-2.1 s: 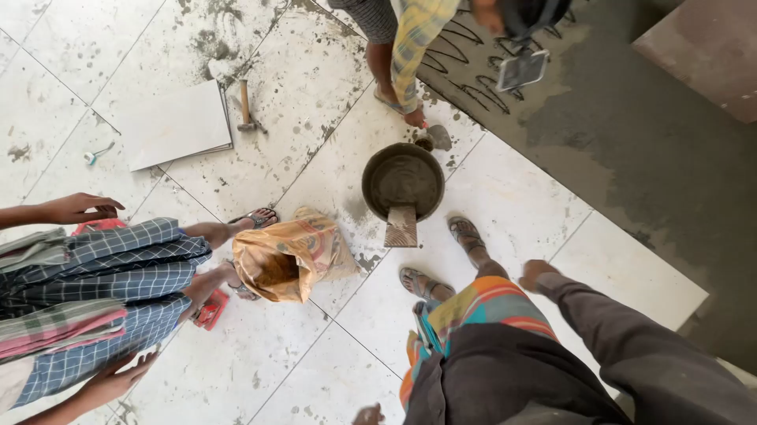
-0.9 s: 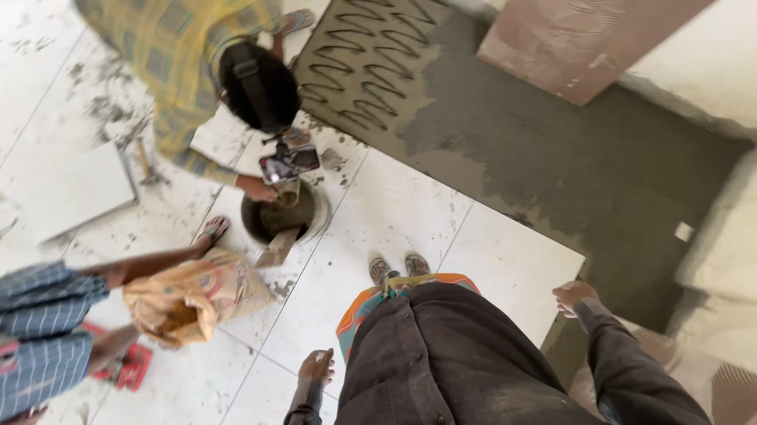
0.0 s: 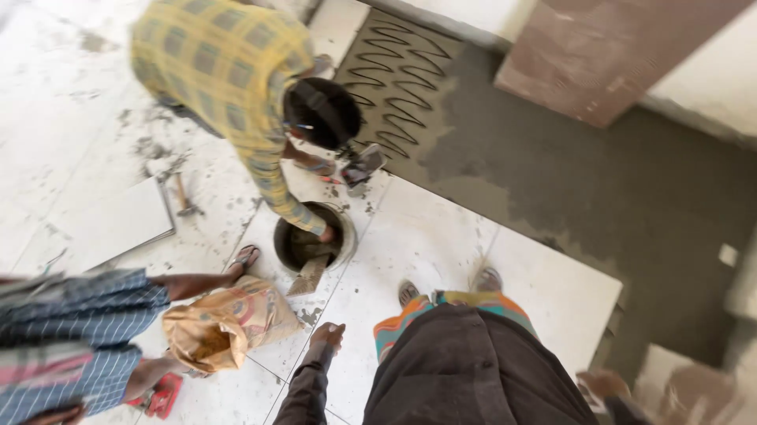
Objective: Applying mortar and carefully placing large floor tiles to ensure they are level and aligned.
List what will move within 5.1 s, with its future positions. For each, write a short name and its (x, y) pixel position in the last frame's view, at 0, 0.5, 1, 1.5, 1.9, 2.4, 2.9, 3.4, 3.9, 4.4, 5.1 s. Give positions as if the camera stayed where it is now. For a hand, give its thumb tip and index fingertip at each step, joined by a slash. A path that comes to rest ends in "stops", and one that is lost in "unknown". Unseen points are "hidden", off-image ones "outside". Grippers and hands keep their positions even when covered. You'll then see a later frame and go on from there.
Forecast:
left hand: (345, 324)/(340, 331) (365, 328)/(361, 335) (383, 314)/(377, 319) (384, 319)/(378, 324) (380, 334)/(376, 341) (390, 337)/(386, 347) (395, 345)/(390, 354) (395, 343)/(387, 349) (398, 345)/(392, 352) (397, 333)/(394, 338) (381, 320)/(376, 324)
right hand: (574, 373)/(575, 380) (584, 311)/(580, 313) (614, 331)/(615, 332) (611, 308)/(608, 310) (598, 316)/(596, 318) (613, 315)/(611, 317) (608, 310)/(608, 311) (605, 309)/(606, 309) (604, 313)/(604, 313) (599, 302)/(602, 311) (587, 311)/(588, 318)

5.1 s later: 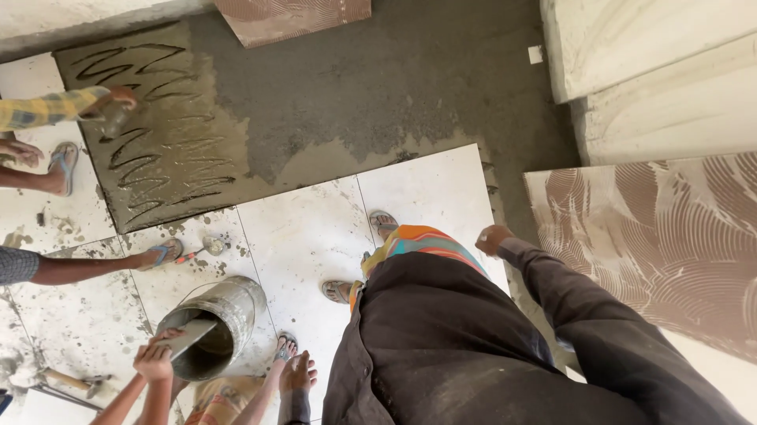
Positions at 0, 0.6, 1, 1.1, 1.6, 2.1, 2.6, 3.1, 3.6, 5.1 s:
left hand: (307, 352)/(306, 356) (321, 356)/(320, 361) (320, 358)/(319, 362) (323, 358)/(319, 363) (316, 358)/(317, 363) (315, 355)/(316, 361) (311, 355)/(307, 357) (319, 352)/(321, 357) (310, 342)/(311, 346) (326, 368)/(324, 375)
right hand: (476, 243)/(480, 247) (474, 257)/(476, 257) (474, 258)/(477, 258) (474, 258)/(477, 257) (475, 260)/(478, 260) (477, 262)/(478, 262) (471, 267)/(473, 266) (476, 264)/(479, 265) (477, 268)/(480, 271) (479, 269)/(481, 264)

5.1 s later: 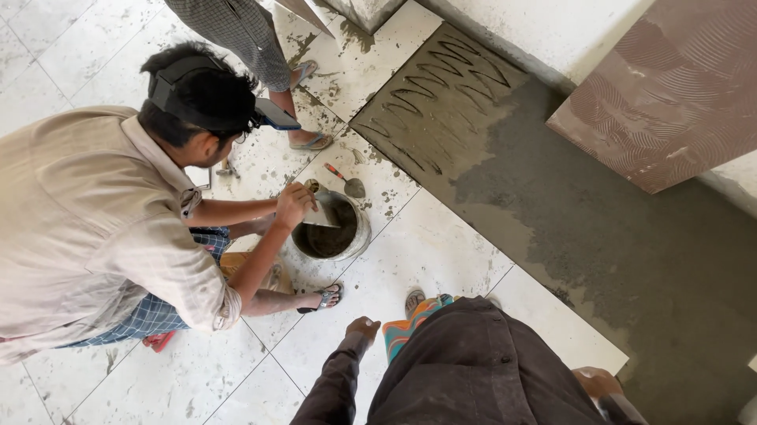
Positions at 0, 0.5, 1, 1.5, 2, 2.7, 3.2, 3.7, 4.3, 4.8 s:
large cream marble-patterned floor tile: (305, 14) (305, 14) (305, 14) (305, 14) (305, 14) (358, 99) (354, 113) (380, 142) (391, 172) (405, 167)
left hand: (380, 321)/(370, 324) (387, 311)/(376, 314) (403, 308)/(394, 312) (433, 323)/(430, 324) (399, 160)/(384, 157) (391, 148)/(390, 151) (416, 176)/(417, 175) (406, 169)/(410, 170) (408, 177)/(418, 175) (415, 229)/(411, 233)
right hand: (569, 392)/(572, 391) (570, 400)/(576, 401) (533, 331)/(531, 336) (535, 245)/(537, 258) (518, 138)/(500, 164) (481, 129)/(478, 133) (485, 122)/(481, 129) (490, 130)/(487, 135) (451, 137)/(445, 141) (445, 127)/(443, 128)

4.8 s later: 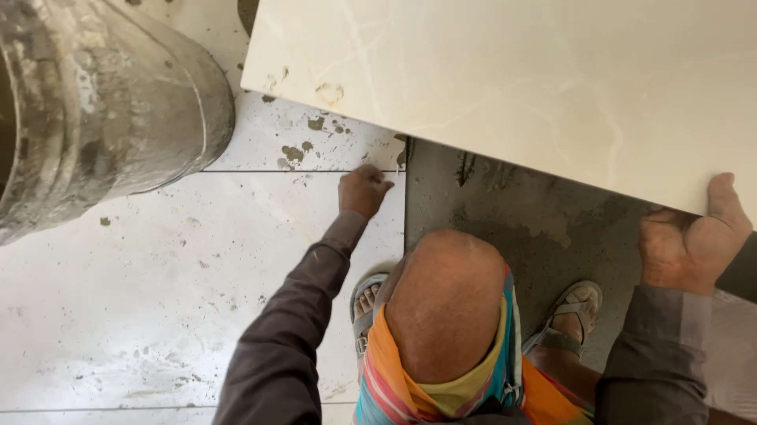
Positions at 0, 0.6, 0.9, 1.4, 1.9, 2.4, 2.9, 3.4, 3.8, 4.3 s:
large cream marble-patterned floor tile: (520, 77) (537, 103) (539, 108) (543, 122) (550, 123) (675, 46) (630, 12) outside outside outside
small white tile spacer: (395, 173) (396, 174) (394, 177) (388, 176) (381, 172) hidden hidden hidden (358, 152) (358, 152)
left hand: (394, 184)/(383, 179) (392, 174)/(390, 179) (394, 175)/(388, 182) (389, 179)/(386, 181) (390, 169)/(381, 173) (398, 147)/(409, 145) (428, 161)/(437, 168) (442, 147)/(451, 155) (448, 143)/(457, 153) (446, 140)/(455, 150)
right hand: (734, 182)/(716, 160) (715, 189)/(697, 174) (719, 185)/(695, 169) (707, 192)/(683, 179) (716, 192)/(692, 179) (706, 177)/(682, 174) (716, 166)/(692, 170) (692, 161)/(707, 146) (724, 132)/(716, 136) (707, 123)/(703, 120)

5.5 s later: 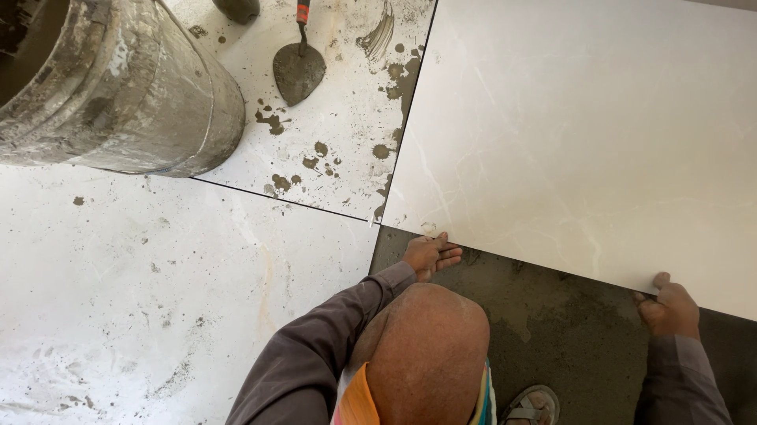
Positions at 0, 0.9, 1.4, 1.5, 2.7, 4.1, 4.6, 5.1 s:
large cream marble-patterned floor tile: (585, 136) (560, 153) (601, 142) (596, 148) (569, 144) (562, 152) (554, 150) (539, 150)
left hand: (445, 234)/(451, 243) (446, 239)/(450, 247) (425, 230)/(423, 235) (412, 221)/(403, 210) (386, 225)/(380, 199) (381, 224)/(376, 197) (454, 68)/(466, 40) unknown
right hand: (730, 253)/(737, 251) (618, 250)/(638, 228) (629, 293)/(658, 276) (657, 289)/(664, 287) (646, 289)/(635, 295) (634, 297)/(621, 304) (622, 296)/(605, 311) (620, 326)/(616, 358)

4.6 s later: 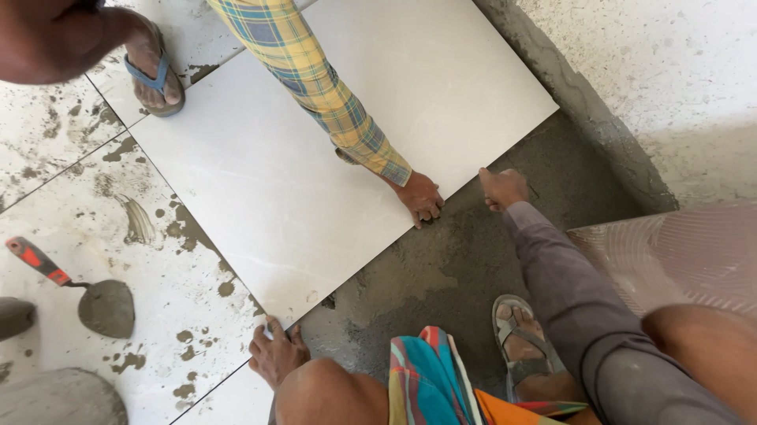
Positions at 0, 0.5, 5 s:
right hand: (483, 170)/(488, 190) (507, 188)/(529, 210) unknown

